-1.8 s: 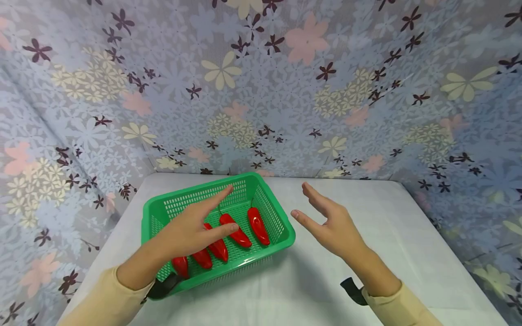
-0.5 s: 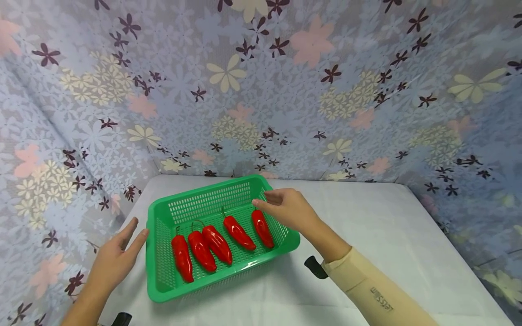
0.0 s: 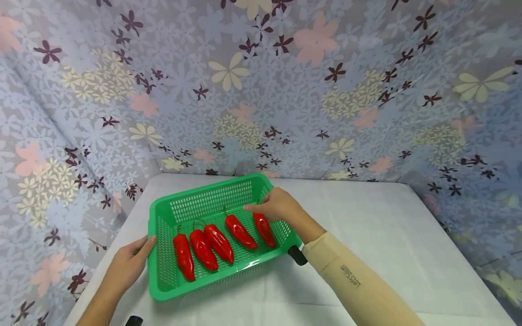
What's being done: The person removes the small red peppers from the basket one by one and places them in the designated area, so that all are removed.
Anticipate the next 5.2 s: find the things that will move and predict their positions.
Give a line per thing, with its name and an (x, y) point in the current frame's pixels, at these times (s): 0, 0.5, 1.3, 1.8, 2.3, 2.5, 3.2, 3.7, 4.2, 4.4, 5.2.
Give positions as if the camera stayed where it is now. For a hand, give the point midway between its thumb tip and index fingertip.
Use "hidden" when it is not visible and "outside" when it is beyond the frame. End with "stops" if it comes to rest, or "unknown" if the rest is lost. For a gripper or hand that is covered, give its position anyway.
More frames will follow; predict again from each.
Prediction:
red pepper: (263, 228) (263, 228) (263, 228) (258, 225) (254, 221) (254, 217) (256, 199) (276, 181) (289, 168) (290, 164) (317, 201)
right hand: (261, 211) (264, 208) (264, 230) unknown

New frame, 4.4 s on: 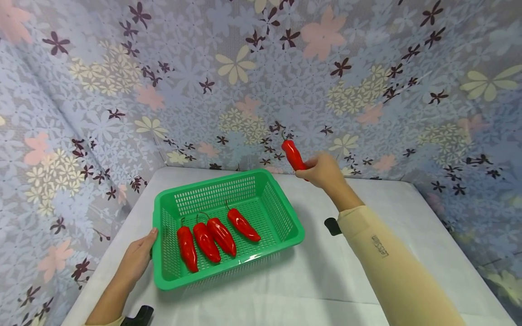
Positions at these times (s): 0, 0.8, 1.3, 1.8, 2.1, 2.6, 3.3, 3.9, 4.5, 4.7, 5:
red pepper: (294, 158) (320, 196) (324, 209) (323, 213) stops
right hand: (307, 171) (328, 206) (332, 219) (331, 222) (336, 216) (334, 207) (320, 183) (287, 181) (257, 192) (252, 204) (246, 213)

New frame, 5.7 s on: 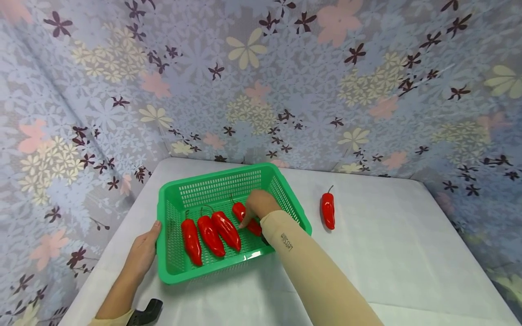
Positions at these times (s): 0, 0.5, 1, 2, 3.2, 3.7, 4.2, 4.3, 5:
red pepper: (247, 220) (248, 219) (249, 213) (265, 188) (331, 186) (363, 206) (364, 213) stops
right hand: (254, 220) (255, 220) (257, 215) (269, 195) (330, 195) (359, 212) (362, 221) (361, 220) (364, 216)

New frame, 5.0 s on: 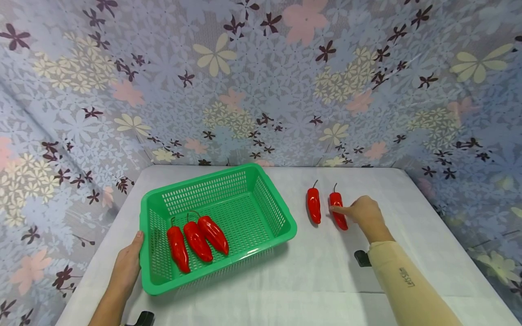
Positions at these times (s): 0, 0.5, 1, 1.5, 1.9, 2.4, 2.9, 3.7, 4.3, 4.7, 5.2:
right hand: (348, 209) (345, 190) (319, 180) (304, 173) (279, 170) (242, 188) (227, 199) (217, 219) (220, 232) (220, 228) (222, 222)

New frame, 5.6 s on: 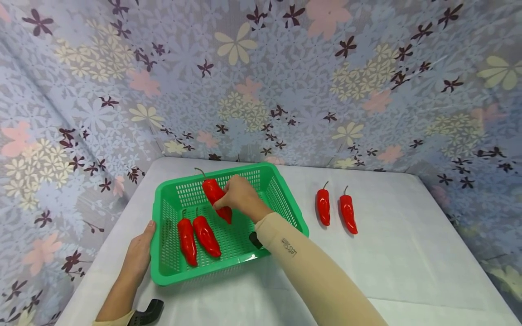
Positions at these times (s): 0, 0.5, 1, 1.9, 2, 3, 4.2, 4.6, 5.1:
wide red pepper: (218, 200) (226, 184) (248, 172) (325, 172) (332, 175) (382, 221) (373, 219) stops
right hand: (228, 204) (232, 189) (253, 174) (329, 174) (336, 176) (385, 223) (389, 215) (386, 208) (372, 191)

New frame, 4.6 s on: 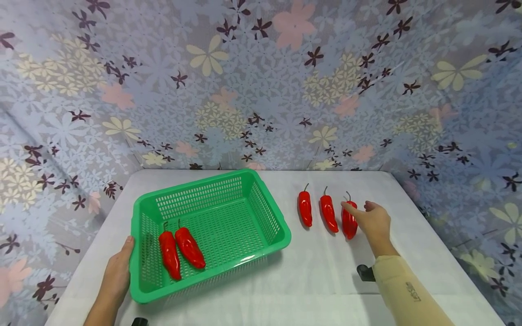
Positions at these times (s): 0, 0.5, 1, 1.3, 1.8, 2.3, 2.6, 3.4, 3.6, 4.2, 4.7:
red pepper: (190, 248) (190, 248) (190, 248) (190, 248) (190, 248) (190, 248) (190, 248) (190, 248) (190, 248) (198, 237) (198, 220)
right hand: (362, 204) (348, 189) (311, 174) (291, 172) (255, 174) (225, 192) (209, 208) (195, 238) (195, 238) (199, 232) (201, 221)

